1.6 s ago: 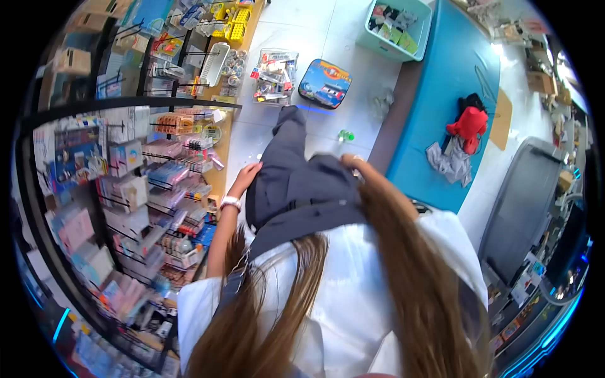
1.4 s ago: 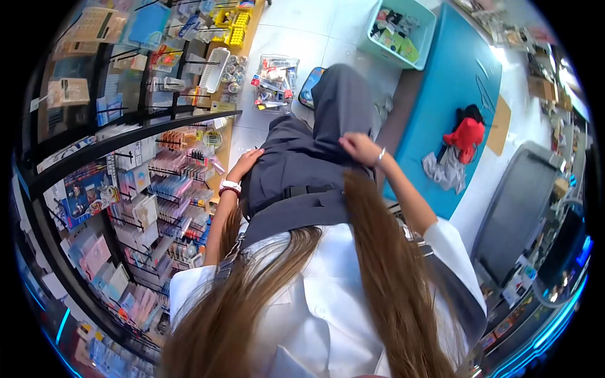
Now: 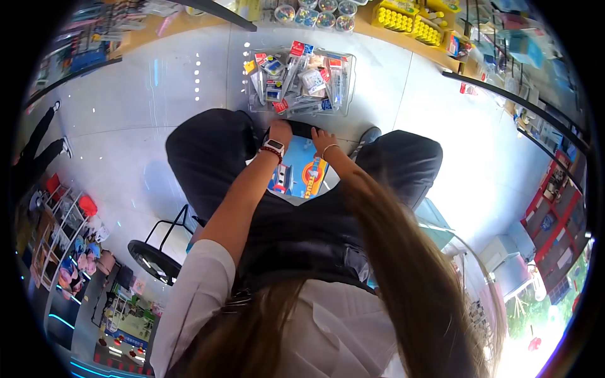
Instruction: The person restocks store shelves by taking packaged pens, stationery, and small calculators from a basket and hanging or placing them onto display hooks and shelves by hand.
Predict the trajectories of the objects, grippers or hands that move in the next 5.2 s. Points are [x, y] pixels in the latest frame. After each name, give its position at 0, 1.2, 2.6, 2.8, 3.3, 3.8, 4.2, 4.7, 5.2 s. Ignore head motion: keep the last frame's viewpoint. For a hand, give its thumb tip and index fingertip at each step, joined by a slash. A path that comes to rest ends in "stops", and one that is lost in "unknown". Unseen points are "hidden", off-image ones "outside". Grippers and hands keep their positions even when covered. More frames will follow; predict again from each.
left hand: [287, 128]/[285, 124] [295, 125]/[295, 113] unknown
right hand: [317, 148]/[315, 124] [325, 100]/[340, 92] unknown

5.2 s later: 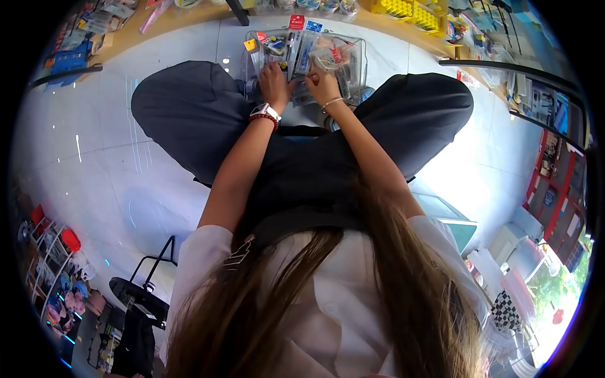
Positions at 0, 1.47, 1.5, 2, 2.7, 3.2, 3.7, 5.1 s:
small blue and white stationery pack: hidden [522, 79] [520, 77] [506, 52] [492, 39] hidden hidden hidden
small blue and white stationery pack: [274, 45] [274, 45] [274, 45] [274, 45] [274, 45] [274, 45] [274, 39] [504, 51]
left hand: [293, 77]/[278, 63] [365, 80]/[372, 64] [359, 81]/[367, 63] [329, 88]/[339, 66] [322, 84]/[327, 59] [302, 67]/[300, 53] [276, 45]/[278, 49] [316, 87]/[316, 63]
right hand: [305, 77]/[310, 74] [521, 81]/[515, 77] [519, 77]/[513, 74] [506, 49]/[502, 49] [487, 32]/[483, 33] [421, 51]/[420, 44] [313, 89]/[312, 79] [508, 54]/[505, 56]

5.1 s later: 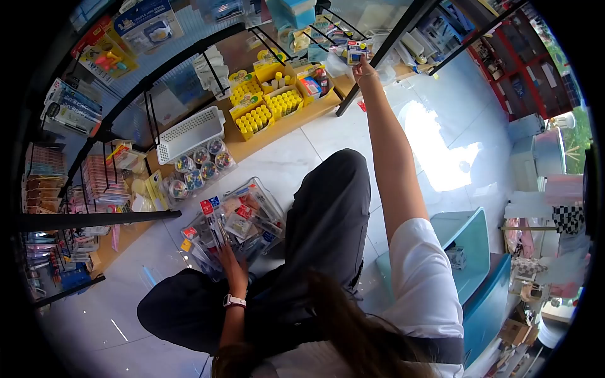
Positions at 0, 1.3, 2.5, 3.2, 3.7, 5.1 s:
long red-header pack with black craft knife: [216, 225] [215, 227] [191, 54] hidden hidden hidden
left hand: [242, 256]/[227, 241] [223, 252]/[212, 247] [157, 230]/[147, 194] unknown
right hand: [362, 51]/[361, 56] [331, 133]/[327, 128] [145, 206]/[144, 145] unknown

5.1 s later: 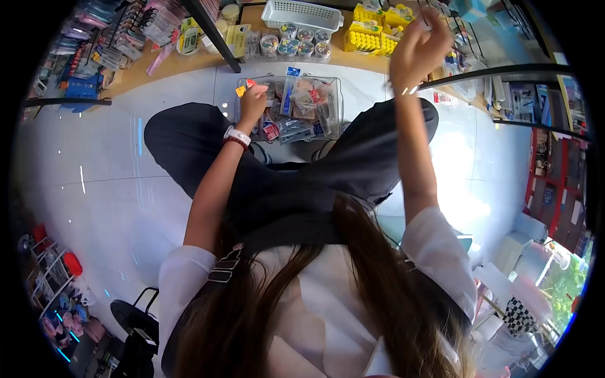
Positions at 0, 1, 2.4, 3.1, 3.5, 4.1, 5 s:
clear blade pack with red header: [253, 93] [252, 95] [245, 84] [251, 95] [253, 98] [297, 83] [315, 82]
left hand: [265, 89]/[267, 84] [254, 110]/[249, 108] [303, 96]/[301, 92] [252, 109]/[248, 105] [255, 112]/[250, 114] [298, 105]/[299, 104] [306, 102]/[308, 99]
right hand: [412, 13]/[428, 4] [294, 133]/[295, 127] [299, 127]/[297, 123] [295, 129]/[294, 124] [295, 129]/[294, 125] [300, 114]/[298, 111] [303, 112]/[303, 104]

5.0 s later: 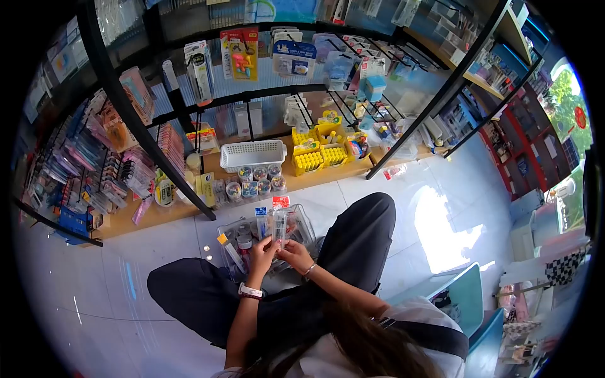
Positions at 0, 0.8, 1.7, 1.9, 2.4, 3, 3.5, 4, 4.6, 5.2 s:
clear blade pack with red header: [280, 220] [409, 75] [462, 25] [458, 25] [443, 18] hidden hidden hidden hidden hidden
left hand: [278, 239]/[279, 236] [391, 160]/[374, 100] [294, 248]/[290, 236] [289, 247]/[284, 237] [280, 251]/[276, 242] [263, 261]/[259, 253] [255, 268]/[251, 264] [256, 250]/[250, 247] [268, 242]/[260, 243] [268, 257]/[261, 248]
right hand: [279, 247]/[277, 241] [391, 98]/[417, 76] [443, 37]/[461, 37] [441, 38]/[458, 37] [434, 27]/[443, 24] [321, 130]/[316, 110] outside outside [274, 329]/[256, 333] [260, 251]/[259, 251]

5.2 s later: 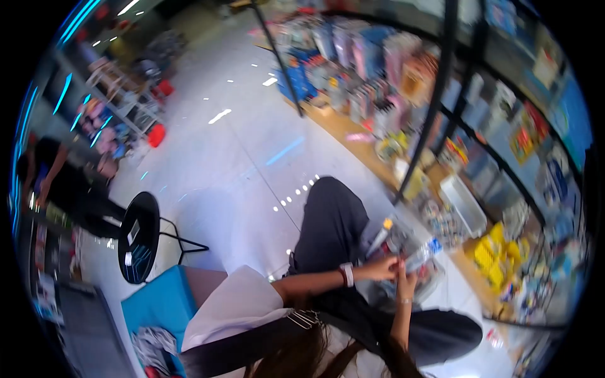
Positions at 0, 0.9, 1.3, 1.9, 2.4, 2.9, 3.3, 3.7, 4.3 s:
clear blade pack with blue header: [421, 255] [438, 286] [484, 322] hidden hidden hidden hidden hidden hidden
left hand: [399, 272]/[403, 263] [404, 278]/[405, 278] [445, 301]/[454, 300] [446, 305]/[455, 300] [398, 279]/[399, 278] [392, 276]/[394, 274] [392, 276]/[394, 274] [392, 276]/[394, 273] [389, 271]/[391, 269]
right hand: [401, 263]/[400, 262] [407, 278]/[418, 280] [444, 297]/[466, 295] unknown

